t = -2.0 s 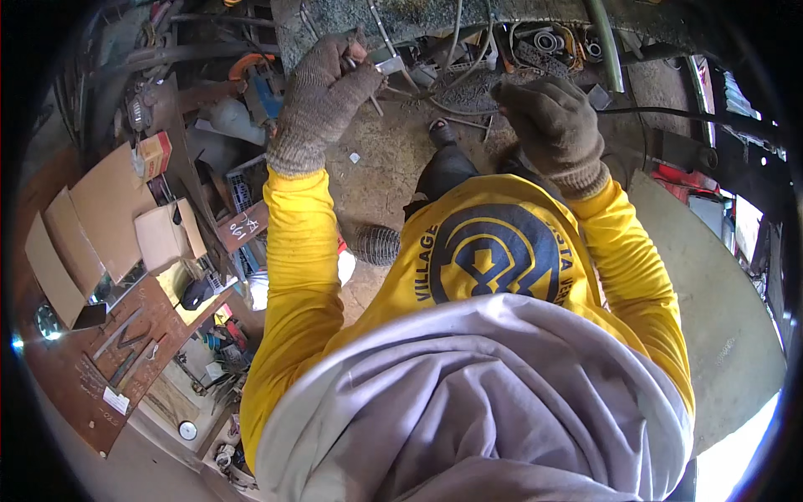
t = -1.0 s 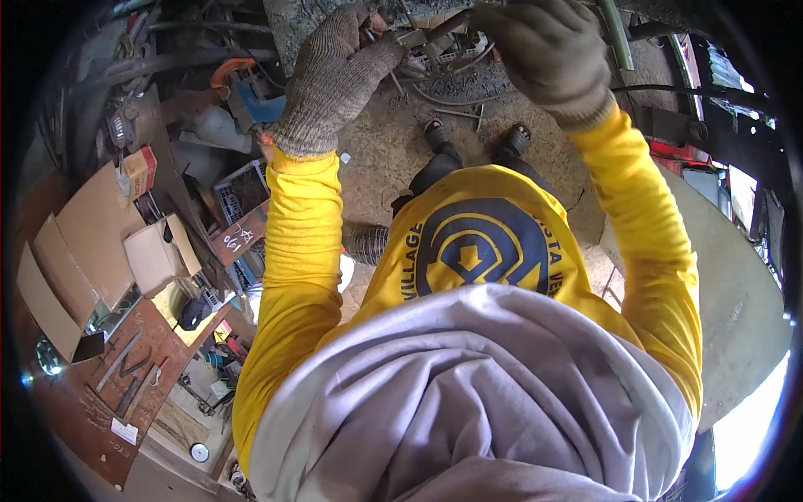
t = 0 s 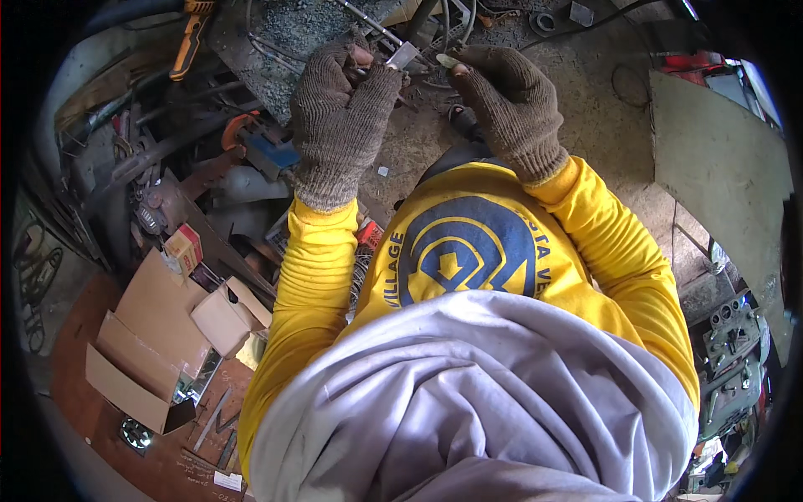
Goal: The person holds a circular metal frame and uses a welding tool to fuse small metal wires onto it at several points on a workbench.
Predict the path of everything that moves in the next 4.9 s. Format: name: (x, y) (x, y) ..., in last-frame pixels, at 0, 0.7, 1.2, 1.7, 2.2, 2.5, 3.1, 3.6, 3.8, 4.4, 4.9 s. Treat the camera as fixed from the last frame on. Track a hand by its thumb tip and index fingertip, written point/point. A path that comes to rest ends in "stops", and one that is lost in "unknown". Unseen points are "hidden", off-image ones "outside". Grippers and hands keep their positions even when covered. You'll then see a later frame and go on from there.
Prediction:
small T-shaped metal gauge: (399, 59) (405, 58) (352, 75) (327, 73) outside outside outside outside outside outside outside
white chalk piece: (448, 61) (430, 56) (477, 59) (512, 42) outside outside outside outside outside outside outside
left hand: (395, 70)/(373, 56) (403, 69)/(377, 56) (342, 86)/(317, 68) (319, 81)/(286, 48) outside outside outside outside outside outside outside
right hand: (454, 73)/(456, 57) (431, 67)/(434, 56) (477, 69)/(480, 60) (517, 53)/(512, 36) outside outside outside outside outside outside outside

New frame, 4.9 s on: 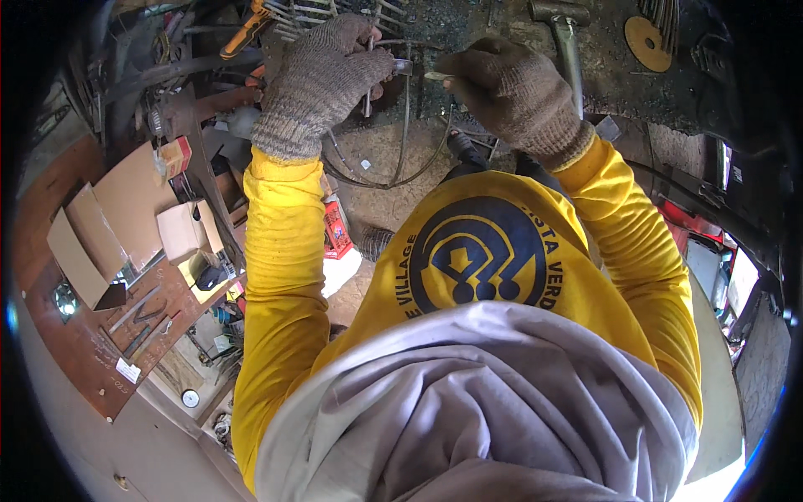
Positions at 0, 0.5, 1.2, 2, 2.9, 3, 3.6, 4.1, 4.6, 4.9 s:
small T-shaped metal gauge: (393, 67) (313, 55) (263, 134) (314, 61) hidden hidden hidden hidden hidden hidden
white chalk piece: (437, 77) (469, 68) (560, 91) (523, 33) (461, 23) stops
left hand: (389, 58)/(378, 39) (293, 57)/(291, 33) (256, 138)/(249, 126) (304, 62)/(296, 49) outside outside outside unknown
right hand: (453, 80)/(444, 64) (484, 73)/(475, 57) (578, 99)/(574, 81) (534, 37)/(534, 21) (519, 67)/(524, 42) (518, 67)/(521, 40) (517, 80)/(521, 54) (510, 79)/(514, 56) stops

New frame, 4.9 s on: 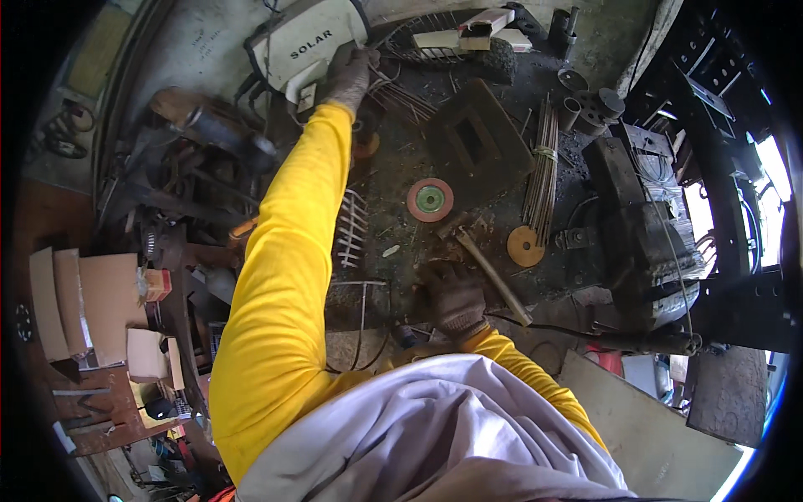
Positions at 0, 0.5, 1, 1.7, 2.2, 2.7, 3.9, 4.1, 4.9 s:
curved metal rod: (386, 40) (318, 304) (349, 348) (324, 272) (326, 273) (335, 266) (334, 275) (333, 274) (325, 274)
left hand: (365, 49)/(368, 44) (256, 252)/(269, 227) (284, 344)/(284, 331) (288, 298)/(286, 284) (286, 309)/(284, 292) (286, 303)/(281, 290) (290, 303)/(286, 293) (288, 301)/(284, 290) (285, 304)/(279, 295)
right hand: (423, 290)/(425, 274) (428, 294)/(454, 268) (407, 371)/(407, 354) (409, 291)/(410, 278) (423, 289)/(416, 276) (409, 294)/(409, 279) (409, 288)/(415, 276) (407, 289)/(413, 279) (404, 292)/(407, 281)

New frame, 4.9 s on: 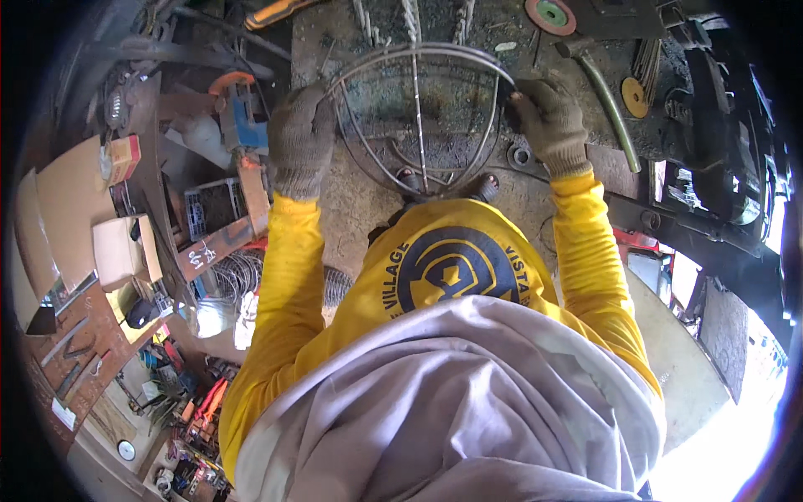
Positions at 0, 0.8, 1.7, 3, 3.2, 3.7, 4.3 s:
curved metal rod: (418, 50) (557, 87) (536, 287) (400, 60) stops
left hand: (331, 99)/(322, 87) (373, 116)/(394, 98) (382, 212)/(383, 157) (302, 119)/(299, 95) (307, 123)/(304, 98) (309, 115)/(300, 99) (312, 114)/(302, 98)
right hand: (519, 96)/(520, 85) (635, 204)/(609, 207) (617, 348)/(588, 316) (502, 94)/(506, 81) (503, 96)/(506, 83) (535, 108)/(533, 74) (507, 104)/(510, 88)

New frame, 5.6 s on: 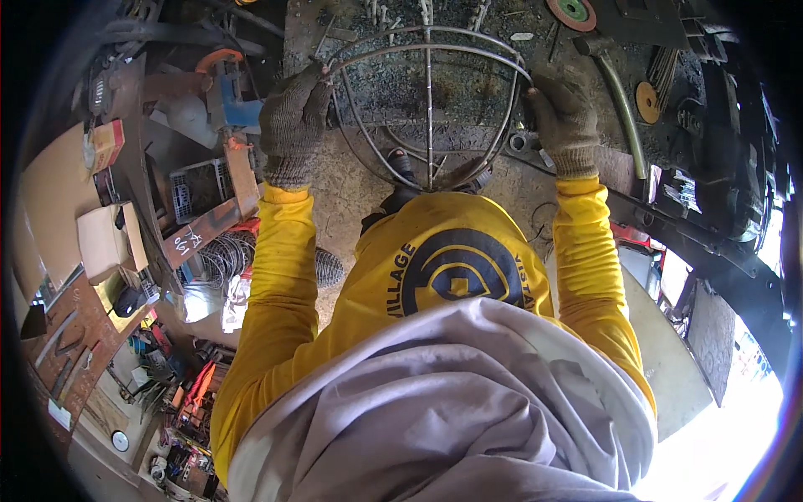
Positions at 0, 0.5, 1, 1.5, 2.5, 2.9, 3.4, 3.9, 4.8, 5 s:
curved metal rod: (428, 46) (427, 43) (428, 44) (428, 46) (399, 46) (425, 47) (425, 42) (426, 46) stops
welding electrode holder with rod: (700, 237) (700, 237) (700, 237) (700, 237) (740, 286) (749, 301) (730, 155) (680, 107) (666, 91) (667, 87)
right hand: (533, 93)/(534, 80) (535, 92)/(535, 80) (533, 92)/(534, 78) (532, 92)/(534, 80) (676, 206)/(678, 214) (731, 263)/(730, 255) (702, 184)/(696, 162) (656, 145)/(659, 129) (643, 136)/(650, 109) (647, 134)/(653, 106)

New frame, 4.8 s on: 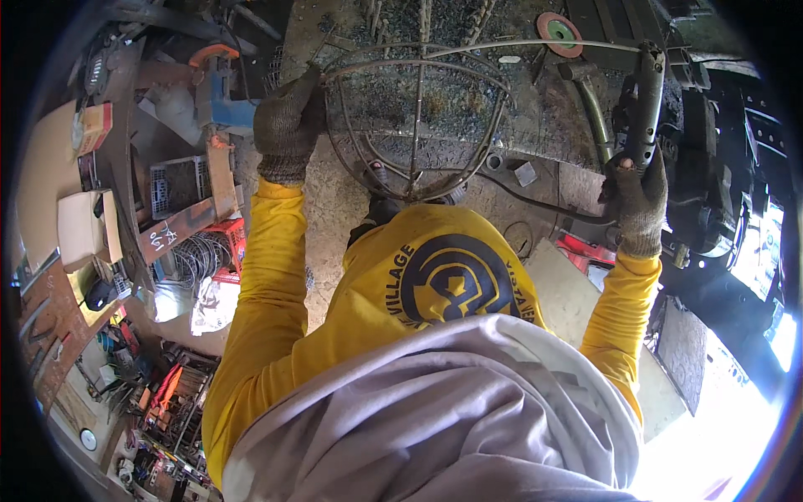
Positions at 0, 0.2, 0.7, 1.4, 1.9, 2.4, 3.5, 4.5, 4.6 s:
welding electrode holder with rod: (645, 113) (646, 109) (655, 94) (666, 73) (659, 72) stops
right hand: (620, 155)/(629, 131) (624, 153)/(631, 128) (643, 129)/(648, 106) (649, 121)/(654, 99) (645, 120)/(649, 98) (645, 121)/(647, 98) (647, 125)/(652, 101) (645, 120)/(650, 94) (645, 120)/(650, 94)

